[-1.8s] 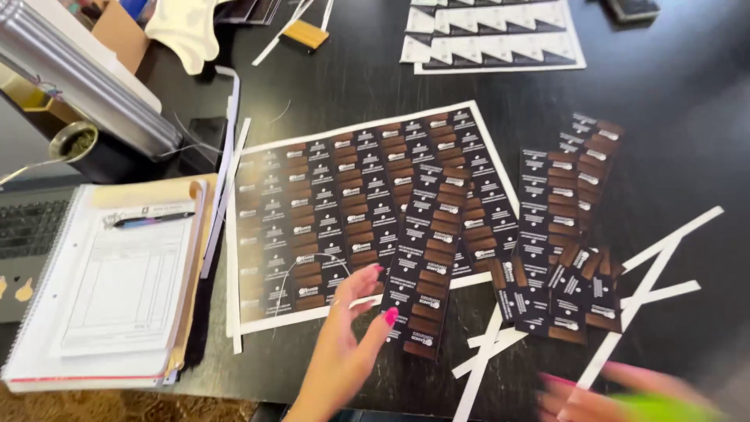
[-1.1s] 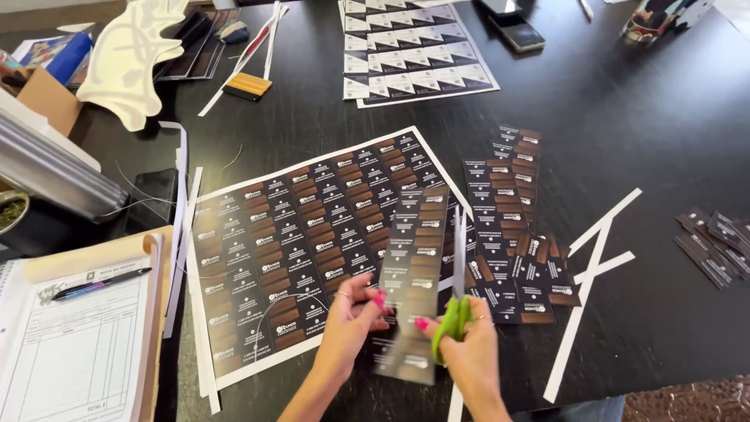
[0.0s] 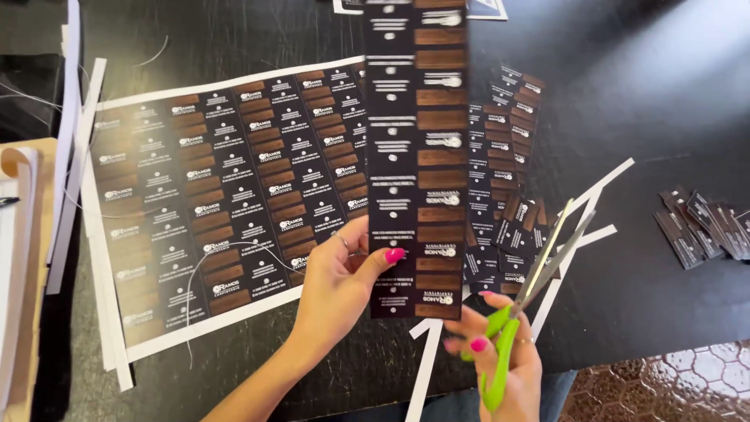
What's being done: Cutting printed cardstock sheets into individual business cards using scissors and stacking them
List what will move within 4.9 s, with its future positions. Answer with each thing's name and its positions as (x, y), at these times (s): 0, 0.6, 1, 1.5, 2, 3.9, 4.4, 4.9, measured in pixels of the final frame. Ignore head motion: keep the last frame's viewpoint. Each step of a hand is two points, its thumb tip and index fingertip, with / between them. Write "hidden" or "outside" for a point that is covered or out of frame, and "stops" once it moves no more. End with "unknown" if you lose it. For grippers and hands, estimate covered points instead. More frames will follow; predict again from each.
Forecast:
green-handled scissors: (518, 307) (512, 337) (477, 363) (478, 363) (478, 359) (478, 357) (469, 373) (461, 386)
strip of dark printed business cards: (416, 152) (395, 177) (440, 163) (452, 167) (452, 165) (459, 150) (457, 150) (446, 177)
left hand: (401, 251)/(404, 237) (409, 268)/(393, 213) (425, 282)/(384, 186) (428, 287)/(395, 204) (432, 287)/(398, 207) (428, 293)/(392, 210) (429, 297)/(392, 216) (421, 288)/(406, 214)
right hand: (474, 332)/(486, 298) (490, 362)/(470, 326) (440, 398)/(440, 357) (439, 395)/(442, 354) (441, 394)/(443, 352) (447, 380)/(445, 361) unknown

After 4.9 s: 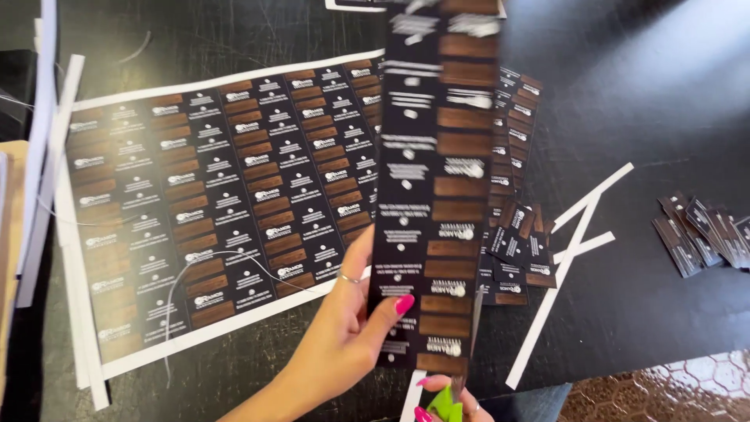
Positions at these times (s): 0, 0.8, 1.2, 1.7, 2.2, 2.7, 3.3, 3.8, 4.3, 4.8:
green-handled scissors: (452, 393) (490, 368) (494, 364) (495, 354) (495, 344) (493, 342) (514, 334) (513, 328) (517, 311) (519, 297)
strip of dark printed business cards: (436, 182) (478, 205) (480, 203) (475, 200) (475, 197) (470, 199) (494, 228) (492, 227) stops
left hand: (409, 300)/(393, 221) (419, 322)/(413, 246) (418, 326)/(412, 252) (418, 323)/(412, 250) (421, 324)/(412, 247) (419, 322)/(411, 248) (433, 342)/(435, 262) stops
right hand: (422, 411)/(423, 387) (438, 402)/(453, 365) (443, 400)/(463, 359) (443, 390)/(467, 362) (446, 396)/(458, 359) (440, 388)/(444, 357) (460, 384)/(483, 364) (475, 378)/(484, 353) (473, 378)/(478, 357) (469, 379)/(477, 358)

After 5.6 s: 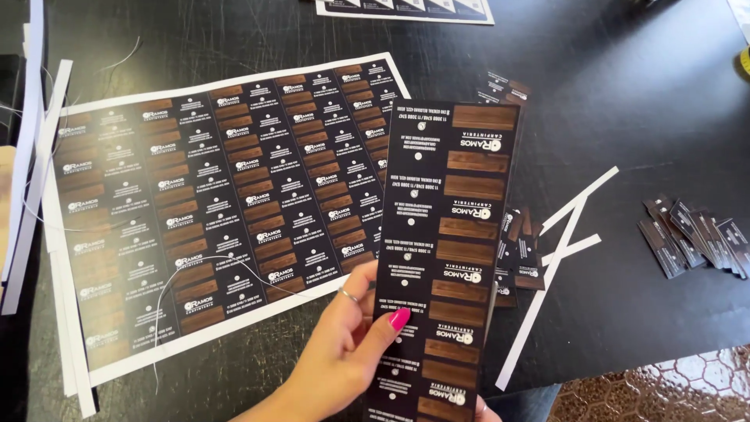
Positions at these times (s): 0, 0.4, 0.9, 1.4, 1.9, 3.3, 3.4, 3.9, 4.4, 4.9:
green-handled scissors: (501, 315) (498, 325) (502, 322) (506, 301) (507, 293) (515, 296) (515, 295) (515, 296) (528, 287) (534, 278)
strip of dark printed business cards: (441, 264) (464, 283) (467, 283) (462, 285) (461, 285) (472, 294) (472, 294) (471, 294) (477, 298) (479, 298)
left hand: (405, 314)/(412, 276) (416, 333)/(429, 283) (416, 335)/(432, 287) (419, 336)/(433, 286) (420, 336)/(434, 285) (430, 345)/(442, 294) (428, 345)/(441, 294) (429, 345)/(442, 294) (433, 353)/(451, 301) (432, 355)/(455, 306)
right hand: (459, 372)/(447, 333) (454, 380)/(468, 359) (410, 341)/(472, 356) (407, 332)/(465, 364) (437, 362)/(462, 366) (464, 368)/(470, 332) (459, 366)/(466, 331) (455, 365)/(453, 328) (469, 341)/(468, 316) (475, 327)/(470, 300)

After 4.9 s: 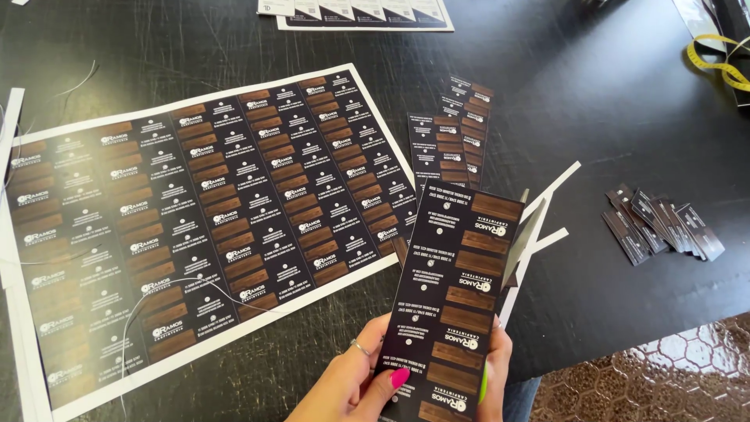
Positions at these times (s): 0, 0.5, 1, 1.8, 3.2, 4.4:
green-handled scissors: (507, 279) (509, 271) (511, 261) (511, 248) (522, 307) (432, 391)
strip of dark printed business cards: (451, 305) (451, 303) (449, 302) (447, 304) (381, 262) (252, 301)
left hand: (408, 365)/(429, 314) (411, 366)/(428, 315) (410, 365)/(428, 314) (412, 364)/(425, 313) outside/(419, 385) (369, 326)/(382, 338)
right hand: (454, 332)/(449, 305) (441, 338)/(439, 310) (437, 336)/(427, 305) (439, 328)/(432, 314) (466, 299)/(489, 300) outside/(393, 384)

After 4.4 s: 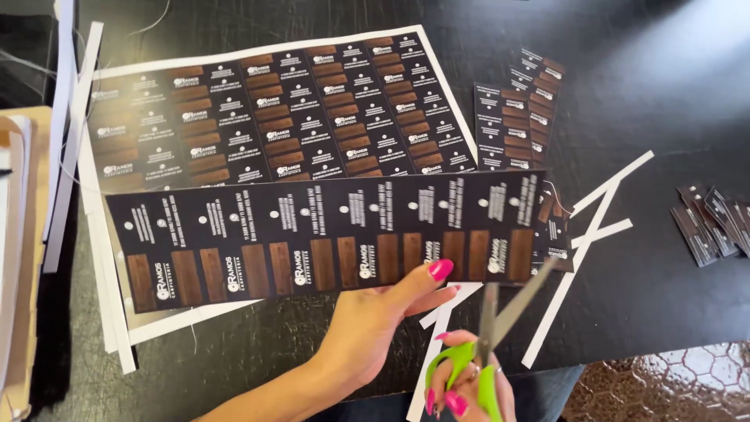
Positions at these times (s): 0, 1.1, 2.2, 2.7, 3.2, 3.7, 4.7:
green-handled scissors: (484, 347) (468, 335) (462, 335) (463, 335) (473, 325) (482, 318) (474, 314)
strip of dark printed business cards: (328, 238) (341, 240) (343, 244) (342, 242) (348, 251) (359, 253) (352, 249)
left hand: (444, 271)/(450, 287) (457, 280)/(458, 304) (456, 280)/(454, 294) (459, 282)/(450, 300) (471, 291)/(465, 304) (468, 291)/(467, 304) (475, 279)/(474, 275)
right hand: (449, 393)/(443, 338) (434, 367)/(435, 326) (429, 360)/(427, 341) (428, 353)/(429, 340) (438, 351)/(440, 330) (453, 345)/(457, 321) (463, 332)/(476, 301)

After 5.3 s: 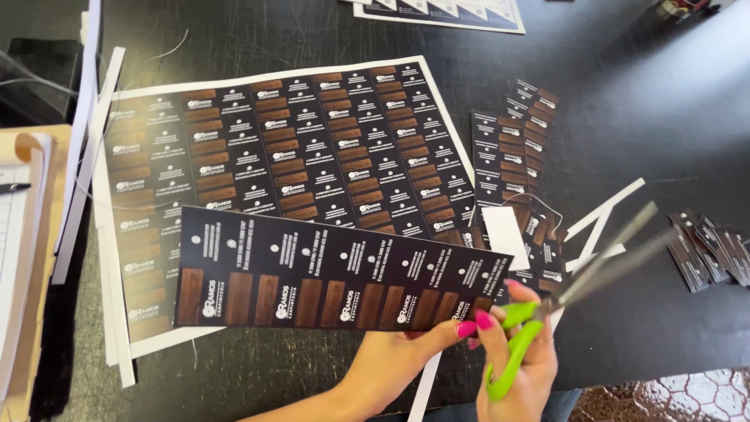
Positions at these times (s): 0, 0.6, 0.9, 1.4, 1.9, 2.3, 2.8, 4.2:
green-handled scissors: (548, 307) (454, 362) (447, 348) (446, 341) (445, 339) (446, 338) (445, 338) (462, 332)
strip of dark printed business cards: (337, 277) (358, 249) (360, 249) (357, 246) (359, 248) (361, 247) (364, 246) (379, 261)
left hand: (467, 324)/(467, 309) (449, 268)/(385, 302) (446, 275)/(400, 309) (440, 281)/(418, 312) (439, 282)/(398, 318) (437, 283)/(421, 320) (436, 286)/(429, 310) (451, 309)/(431, 340)
right hand: (485, 319)/(515, 289) (409, 419)/(404, 366) (393, 393)/(396, 347) (410, 376)/(419, 335) (409, 371)/(411, 338) (408, 367)/(409, 345) (409, 360)/(411, 347) (425, 361)/(429, 378)

